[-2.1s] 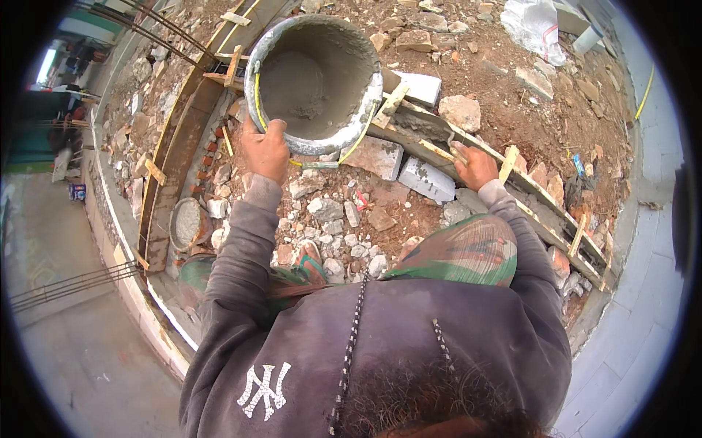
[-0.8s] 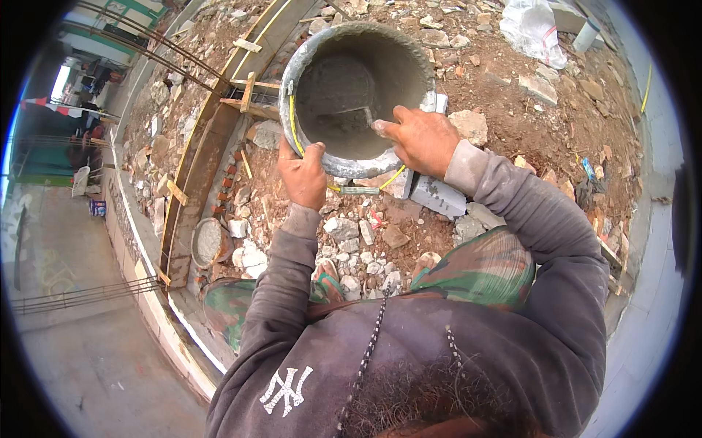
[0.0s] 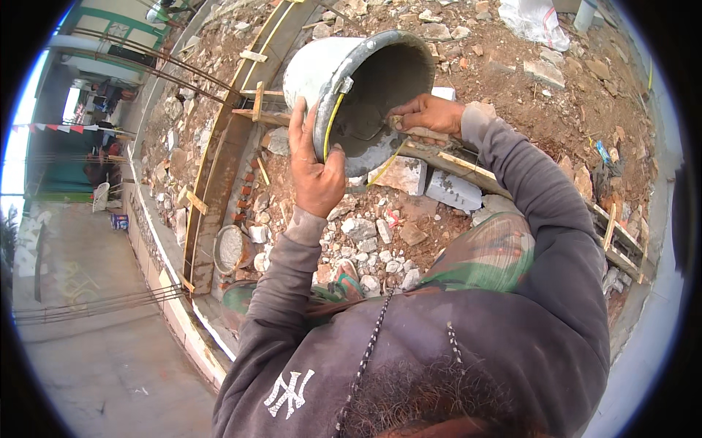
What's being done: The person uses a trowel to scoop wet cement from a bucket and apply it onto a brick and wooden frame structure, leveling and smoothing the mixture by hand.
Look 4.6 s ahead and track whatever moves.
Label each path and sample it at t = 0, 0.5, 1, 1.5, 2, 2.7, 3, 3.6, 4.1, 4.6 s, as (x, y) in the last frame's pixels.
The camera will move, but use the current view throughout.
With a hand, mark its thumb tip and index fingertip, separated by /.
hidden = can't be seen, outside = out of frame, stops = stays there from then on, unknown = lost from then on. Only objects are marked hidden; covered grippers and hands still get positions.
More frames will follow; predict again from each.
grey bucket with yellow handle: (360, 96) (310, 124) (261, 159) (249, 167) stops
cement-coated yellowish bucket with wire handle: (233, 250) (233, 250) (233, 250) (233, 250) (218, 233) (281, 164) (427, 151) (428, 121) (420, 110) (416, 118)
trowel with wooden handle: (384, 122) (372, 110) (434, 158) (518, 188) (550, 194) (370, 159) (502, 165) (491, 104) (462, 73) (460, 93)
left hand: (329, 147)/(311, 103) (271, 151)/(268, 140) (233, 187)/(233, 186) (209, 228)/(202, 252) (186, 226)/(190, 233) (183, 126)/(176, 155) (374, 31)/(346, 65) (431, 26)/(417, 45) (404, 27)/(397, 44) (402, 32)/(389, 49)
right hand: (402, 125)/(389, 119) (415, 139)/(400, 122) (440, 192)/(441, 169) (499, 226)/(519, 210) (526, 223)/(531, 221) (320, 183)/(345, 180) (461, 163)/(473, 172) (456, 97)/(460, 111) (430, 71)/(431, 79) (427, 95)/(432, 105)

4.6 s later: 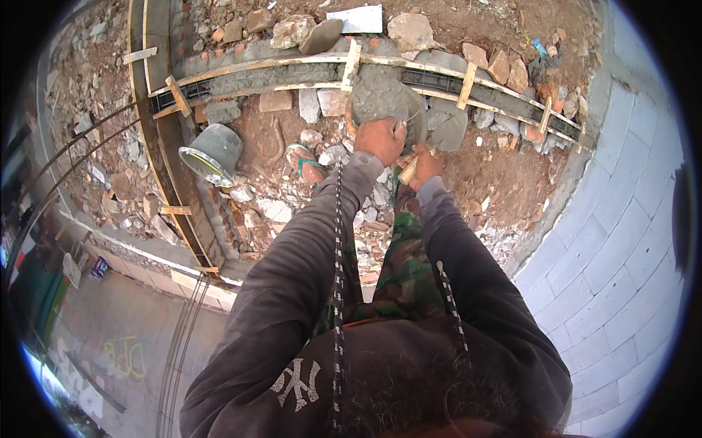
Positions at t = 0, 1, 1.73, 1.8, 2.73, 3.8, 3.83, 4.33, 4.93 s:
cement-coated yellowish bucket with wire handle: (387, 113) (315, 114) (323, 129) (323, 130) (291, 142) (230, 219) (231, 219) (238, 203) (264, 172)
trowel with wooden handle: (438, 139) (358, 145) (377, 90) (367, 86) (321, 107) (195, 111) (197, 111) (292, 88) (362, 77)
left hand: (405, 125)/(391, 133) (316, 123)/(304, 131) (326, 148)/(324, 160) (329, 150)/(326, 162) (277, 168)/(283, 181) (217, 246)/(220, 253) (217, 246)/(221, 253) (225, 235)/(229, 234) (241, 205)/(250, 216)
right hand: (415, 145)/(417, 147) (330, 148)/(333, 151) (378, 105)/(382, 99) (373, 100)/(375, 94) (329, 102)/(325, 111) (199, 128)/(198, 122) (201, 125)/(202, 120) (292, 97)/(305, 90) (369, 84)/(375, 77)

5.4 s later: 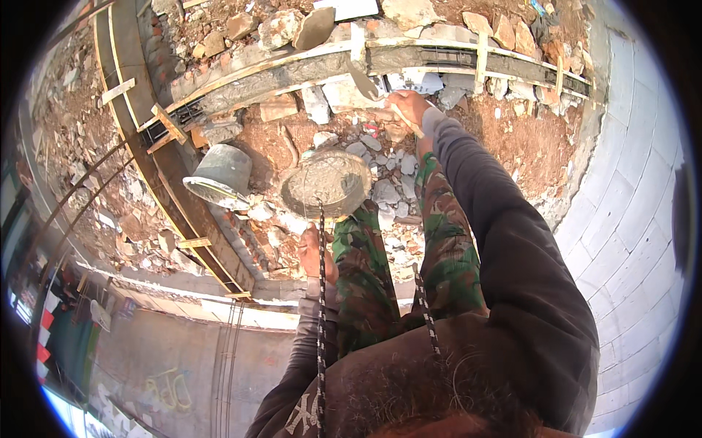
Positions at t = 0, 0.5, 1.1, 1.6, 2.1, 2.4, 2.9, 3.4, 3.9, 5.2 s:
cement-coated yellowish bucket with wire handle: (326, 185) (310, 188) (350, 244) (538, 155) (536, 112) (531, 109) (526, 97) (519, 94) (517, 96) (488, 134)
trowel with wooden handle: (375, 93) (323, 78) (429, 147) (546, 191) (544, 142) (541, 133) (542, 109) (540, 106) (539, 107) (530, 91)
left hand: (305, 229)/(321, 239) (299, 228)/(311, 243) (384, 277)/(385, 289) (571, 202)/(555, 204) (555, 112)/(539, 115) (540, 85)/(523, 96) (530, 62)/(510, 69) (519, 52)/(501, 62) (514, 54)/(500, 63) (496, 158)/(495, 162)
right hand: (393, 98)/(389, 105) (318, 81)/(313, 89) (412, 192)/(416, 176) (529, 199)/(525, 195) (529, 133)/(524, 132) (529, 120)/(526, 120) (528, 95)/(521, 94) (526, 89)/(520, 88) (527, 95)/(522, 93) (538, 106)/(532, 96)

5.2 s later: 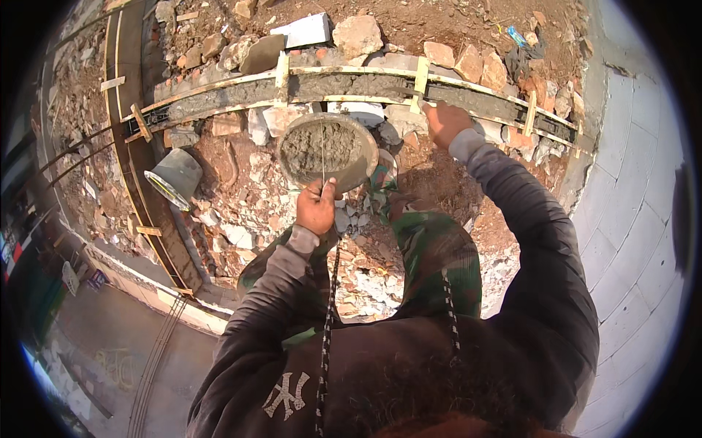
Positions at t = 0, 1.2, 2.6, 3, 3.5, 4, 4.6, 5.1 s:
cement-coated yellowish bucket with wire handle: (326, 153) (316, 169) (339, 160) (336, 163) (339, 181) (349, 176) (335, 177) (339, 183)
trowel with wooden handle: (422, 104) (372, 118) (436, 113) (403, 148) (362, 174) (362, 182) (392, 124) (358, 172)
left hand: (333, 181)/(340, 188) (297, 187)/(300, 189) (323, 177)/(321, 173) (321, 180)/(321, 175) (332, 197)/(324, 171) (331, 190)/(330, 179) (324, 192)/(320, 176) (330, 198)/(323, 173)
right hand: (433, 122)/(429, 112) (388, 132)/(389, 126) (442, 124)/(442, 111) (422, 174)/(421, 160) (367, 183)/(372, 174) (380, 192)/(378, 182) (405, 151)/(408, 141) (374, 184)/(374, 176)

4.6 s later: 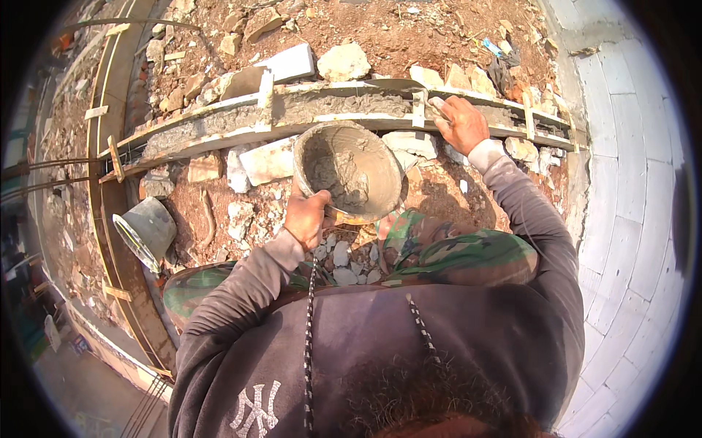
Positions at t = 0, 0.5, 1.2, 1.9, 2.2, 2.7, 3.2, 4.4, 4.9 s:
cement-coated yellowish bucket with wire handle: (347, 172) (357, 165) (355, 169) (300, 186) (294, 193) (291, 197) (306, 192) (352, 170) (327, 156)
trowel with wooden handle: (415, 92) (380, 160) (375, 179) (416, 86) (375, 103) (388, 107) (338, 172) (484, 118) (347, 120)
left hand: (331, 196)/(322, 176) (344, 191)/(330, 153) (333, 194)/(322, 168) (284, 220)/(271, 197) (278, 223)/(267, 204) (277, 227)/(264, 203) (305, 228)/(279, 191) (325, 202)/(315, 181) (318, 203)/(295, 161)
right hand: (437, 125)/(438, 112) (407, 173)/(404, 161) (405, 185)/(397, 175) (439, 114)/(442, 101) (400, 115)/(400, 110) (415, 118)/(418, 111) (360, 193)/(358, 181) (490, 130)/(494, 115) (381, 147)/(370, 130)

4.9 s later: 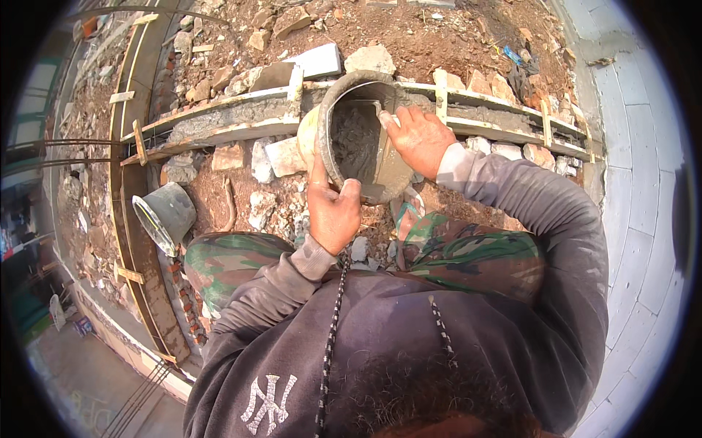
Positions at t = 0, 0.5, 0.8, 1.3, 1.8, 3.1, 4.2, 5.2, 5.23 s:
cement-coated yellowish bucket with wire handle: (360, 138) (377, 99) (408, 112) (393, 111) (345, 102) (332, 119) (344, 110) (420, 97) (417, 97)
trowel with wooden handle: (377, 109) (402, 108) (414, 142) (497, 92) (505, 115) (473, 111) (403, 89) (424, 127) (423, 125)
left hand: (350, 181)/(329, 141) (357, 148)/(335, 90) (379, 143)/(371, 105) (361, 140)/(354, 116) (314, 136)/(306, 117) (308, 161)/(297, 137) (329, 158)/(307, 117) (396, 129)/(384, 95) (394, 128)/(382, 96)
right hand: (407, 136)/(398, 119) (424, 113)/(421, 103) (433, 147)/(423, 146) (521, 120)/(513, 108) (512, 129)/(512, 121) (478, 146)/(483, 136) (440, 114)/(435, 96) (441, 132)/(432, 137) (447, 132)/(437, 137)

